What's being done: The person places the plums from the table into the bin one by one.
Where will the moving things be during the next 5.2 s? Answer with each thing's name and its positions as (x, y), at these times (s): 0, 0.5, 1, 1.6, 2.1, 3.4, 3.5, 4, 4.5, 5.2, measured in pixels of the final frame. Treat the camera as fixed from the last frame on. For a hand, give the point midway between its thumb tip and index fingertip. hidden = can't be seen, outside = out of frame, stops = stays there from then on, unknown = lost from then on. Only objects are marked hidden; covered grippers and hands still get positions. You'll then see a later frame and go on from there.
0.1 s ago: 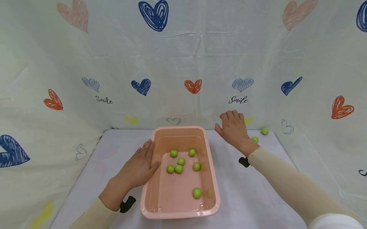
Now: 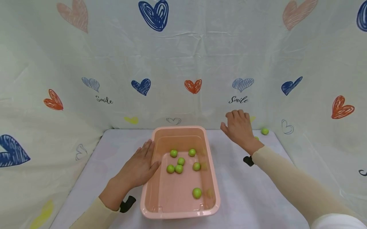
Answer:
green plum: (256, 139) (256, 139) hidden hidden hidden (243, 142) (242, 141) (234, 135) (228, 133) (217, 130)
right hand: (226, 120) (257, 125) (257, 135) (258, 141) (258, 142) (249, 141) (247, 141) (239, 138) (231, 135) (221, 132)

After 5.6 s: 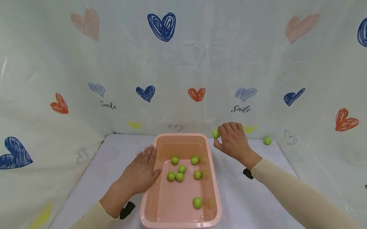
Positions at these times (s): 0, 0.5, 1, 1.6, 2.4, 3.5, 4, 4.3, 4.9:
green plum: (216, 134) (204, 137) (183, 158) (172, 178) (179, 194) stops
right hand: (219, 135) (205, 139) (184, 160) (172, 179) (171, 178) (183, 160) (214, 133) (239, 128) (266, 136)

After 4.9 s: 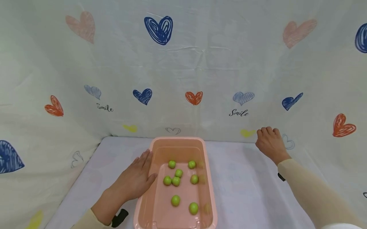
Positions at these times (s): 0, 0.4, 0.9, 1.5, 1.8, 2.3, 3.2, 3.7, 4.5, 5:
green plum: (265, 145) (265, 145) (265, 145) hidden hidden hidden hidden (251, 145) (241, 144) (233, 143)
right hand: (264, 140) (273, 144) (270, 146) (268, 147) (267, 147) (267, 147) (266, 147) (256, 148) (247, 146) (237, 146)

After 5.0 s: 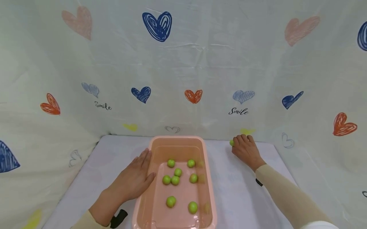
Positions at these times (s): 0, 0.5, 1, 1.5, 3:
green plum: (232, 142) (222, 140) (207, 138) (186, 169) (179, 198)
right hand: (237, 145) (225, 141) (208, 140) (187, 171) (198, 163)

